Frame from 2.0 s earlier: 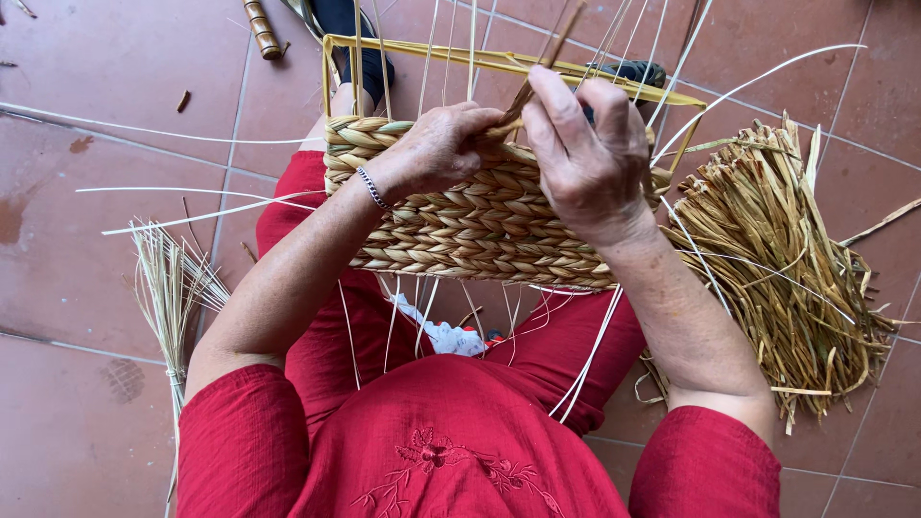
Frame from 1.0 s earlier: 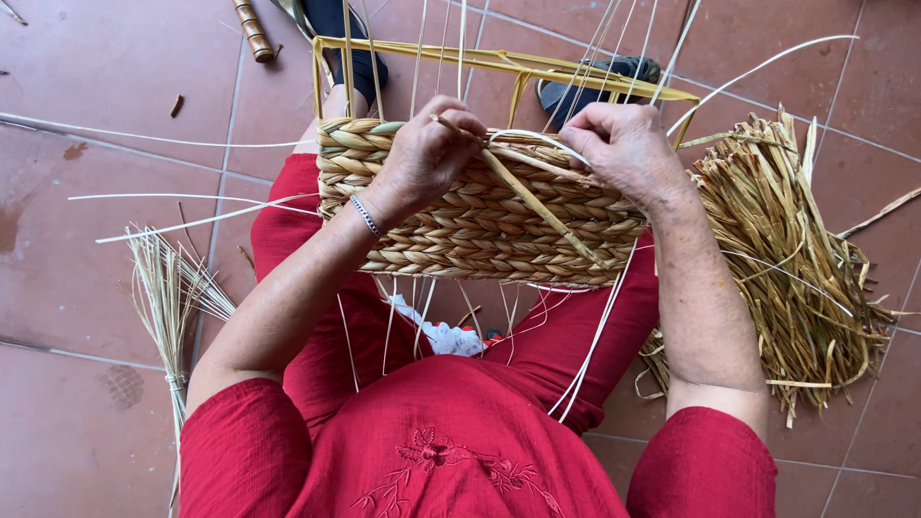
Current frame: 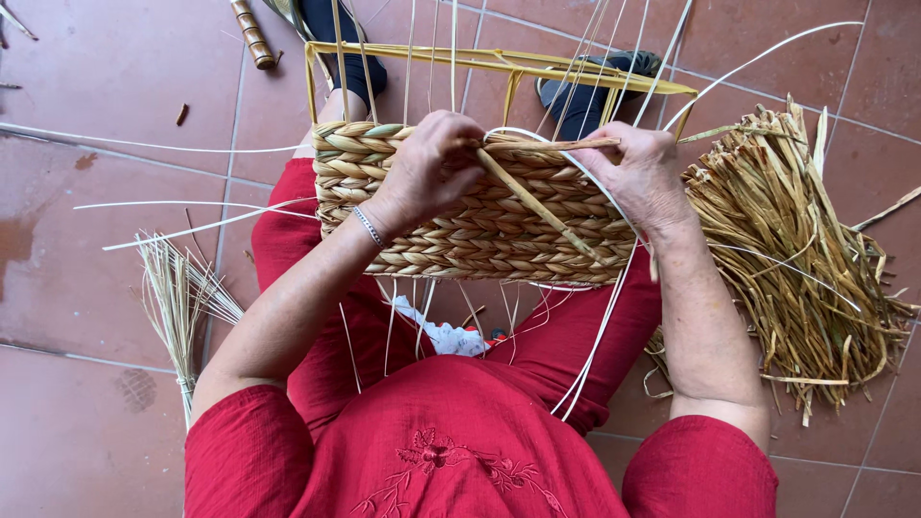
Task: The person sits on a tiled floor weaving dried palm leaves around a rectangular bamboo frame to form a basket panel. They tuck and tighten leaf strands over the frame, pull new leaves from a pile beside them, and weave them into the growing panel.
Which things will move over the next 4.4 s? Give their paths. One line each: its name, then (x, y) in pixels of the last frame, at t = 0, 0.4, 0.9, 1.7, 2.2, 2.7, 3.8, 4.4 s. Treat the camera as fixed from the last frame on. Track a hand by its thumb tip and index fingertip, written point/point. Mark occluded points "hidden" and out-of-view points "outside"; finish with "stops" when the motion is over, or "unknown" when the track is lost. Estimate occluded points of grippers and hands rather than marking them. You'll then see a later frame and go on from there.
left hand: (477, 169)/(478, 136) (484, 167)/(496, 132) (469, 173)/(485, 127) (484, 122)/(481, 89) (496, 112)/(492, 88) (464, 117)/(461, 113) (466, 137)/(474, 119) (487, 122)/(482, 117)
right hand: (571, 149)/(580, 141) (575, 174)/(613, 138) (503, 184)/(504, 171) (501, 156)/(513, 140) (510, 116)/(514, 98) (498, 112)/(494, 110) (534, 157)/(542, 148) (576, 163)/(604, 143)

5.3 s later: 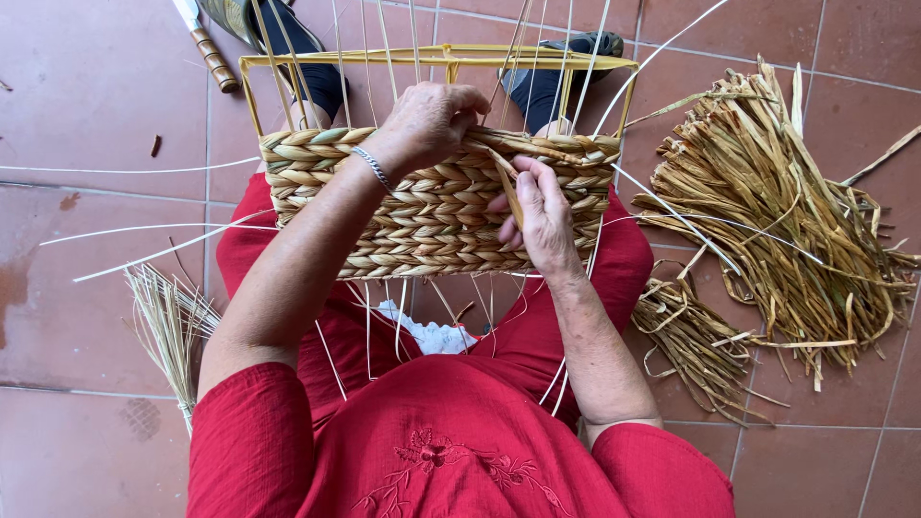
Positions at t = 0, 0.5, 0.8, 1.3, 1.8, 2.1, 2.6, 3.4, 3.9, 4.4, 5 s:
woven basket panel on rectangular frame: (439, 187) (439, 185) (437, 184) (435, 184) (415, 171) (404, 164) (400, 169) (439, 184) stops
dried leaf strand: hidden hidden hidden hidden hidden hidden (645, 221) (412, 182) (443, 226) hidden hidden
left hand: (471, 113)/(481, 109) (481, 157)/(469, 137) (480, 143)/(480, 120) (460, 146)/(456, 135) (436, 128)/(431, 116) (401, 123)/(398, 121) (378, 123)/(376, 123) (441, 148)/(447, 139) (455, 166)/(459, 152) (478, 125)/(478, 88) (477, 116)/(474, 115)
right hand: (528, 180)/(514, 172) (519, 95)/(521, 93) (536, 117)/(548, 119) (490, 130)/(519, 120) (609, 182)/(620, 193) (681, 207)/(678, 207) (648, 198)/(641, 194) (513, 133)/(524, 126) (477, 139)/(498, 138) (498, 172)/(508, 131) (504, 138)/(511, 84)

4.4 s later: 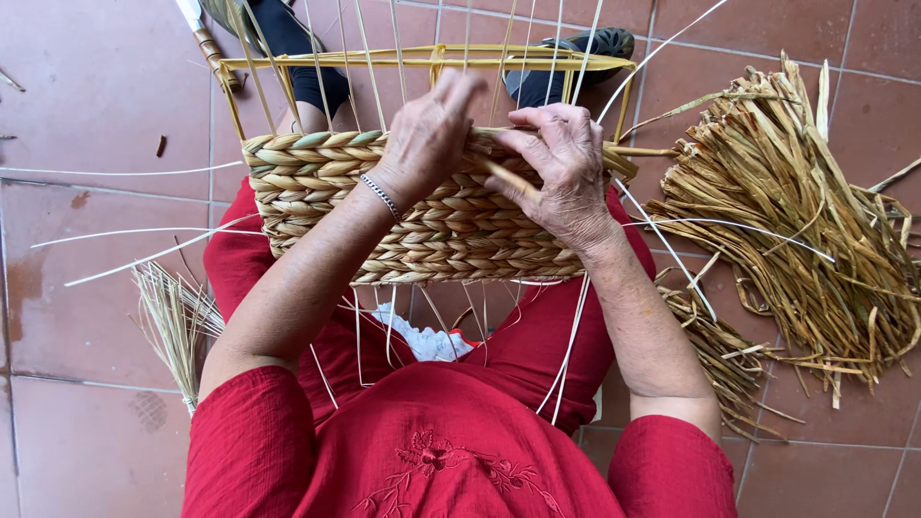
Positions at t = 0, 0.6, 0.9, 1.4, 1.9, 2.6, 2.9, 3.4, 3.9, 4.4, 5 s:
dried leaf strand: hidden hidden hidden hidden hidden hidden hidden hidden (661, 234) (417, 103) (435, 250)
left hand: (476, 127)/(476, 90) (476, 118)/(474, 117) (473, 115)/(466, 100) (487, 138)/(486, 129) (476, 119)/(470, 111) (469, 117)/(472, 103) (462, 113)/(462, 104) (422, 117)/(420, 113) (407, 117)/(405, 109) (466, 132)/(463, 128) (469, 176)/(474, 161)
right hand: (493, 177)/(504, 136) (503, 141)/(511, 85) (491, 138)/(493, 130) (512, 137)/(532, 133) (509, 149)/(534, 153) (531, 255)/(539, 227) (556, 255)/(570, 237) (642, 259)/(635, 257) (659, 210)/(656, 205) (689, 205)/(678, 190) (491, 140)/(511, 139)

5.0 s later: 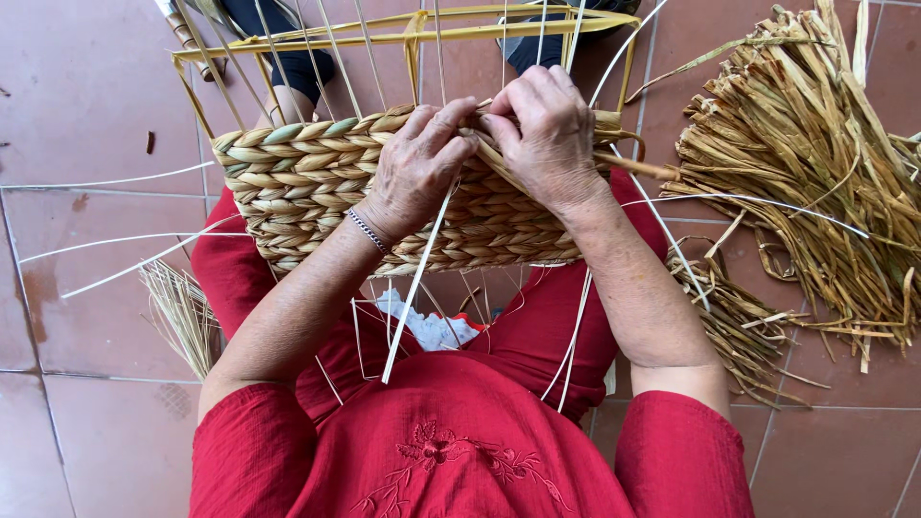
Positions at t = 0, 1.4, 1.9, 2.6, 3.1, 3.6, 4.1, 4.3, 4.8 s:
dried leaf strand: (432, 237) (570, 84) (613, 94) (612, 98) (643, 119) hidden hidden hidden hidden
left hand: (463, 156)/(467, 140) (494, 128)/(498, 118) (496, 102)/(488, 89) (490, 113)/(482, 99) (483, 117)/(471, 106) (494, 98)/(473, 56) (497, 104)/(526, 81) (507, 138)/(530, 88) (511, 115)/(525, 83)
right hand: (485, 115)/(505, 113) (544, 93)/(574, 74) (624, 105)/(633, 99) (629, 111)/(640, 64) (506, 105)/(530, 97) (547, 161)/(567, 130) (574, 173)/(585, 157) (616, 128)/(620, 109) (597, 65)/(608, 53)

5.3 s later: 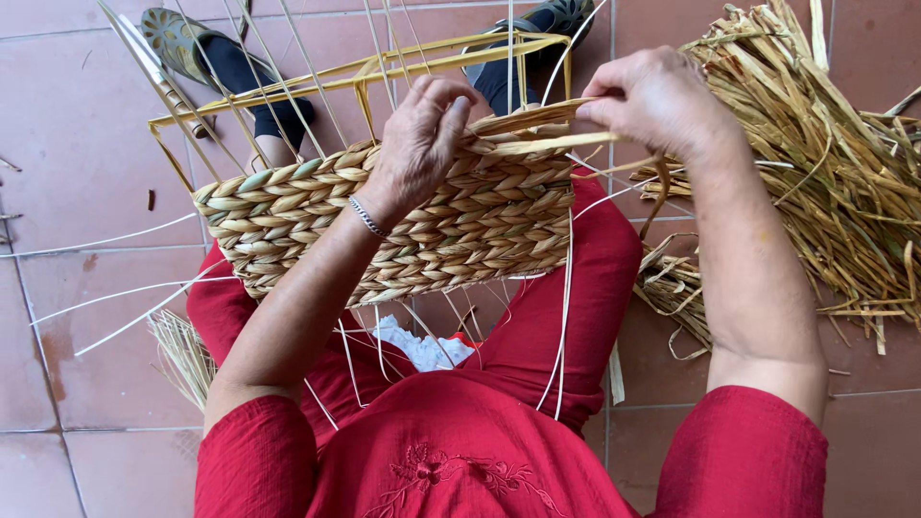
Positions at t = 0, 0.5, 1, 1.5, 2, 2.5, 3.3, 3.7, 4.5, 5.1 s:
left hand: (470, 108)/(469, 101) (471, 140)/(467, 134) (469, 114)/(464, 95) (463, 114)/(447, 69) (485, 110)/(499, 105) (511, 156)/(500, 132) (492, 116)/(479, 104) (495, 112)/(480, 58) (524, 147)/(515, 127) (518, 141)/(516, 129)
right hand: (578, 112)/(587, 97) (492, 119)/(525, 110) (687, 140)/(697, 144) (615, 174)/(632, 170) (584, 151)/(600, 142) (579, 78)/(606, 74) (537, 133)/(568, 128) (564, 157)/(586, 136) (568, 105)/(569, 95) (531, 112)/(570, 99)

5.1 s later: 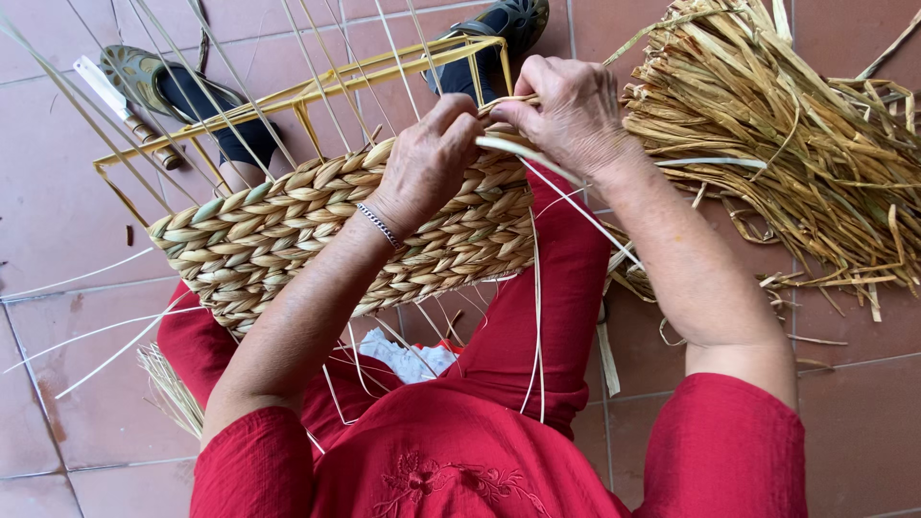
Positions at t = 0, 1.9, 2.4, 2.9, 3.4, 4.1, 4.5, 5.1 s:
dried leaf strand: hidden hidden (438, 235) (554, 223) hidden hidden hidden hidden
left hand: (478, 143)/(473, 131) (448, 131)/(449, 124) (464, 166)/(459, 162) (468, 128)/(461, 124) (493, 131)/(497, 116) (512, 107)/(491, 100) (539, 109)/(502, 126) (270, 267)/(273, 253)
right hand: (488, 113)/(526, 96) (802, 58)/(830, 54) (487, 132)/(495, 122) (483, 122)/(493, 121) (550, 151)/(561, 138) (512, 92)/(505, 77) (514, 58)/(514, 46) (636, 49)/(615, 64)

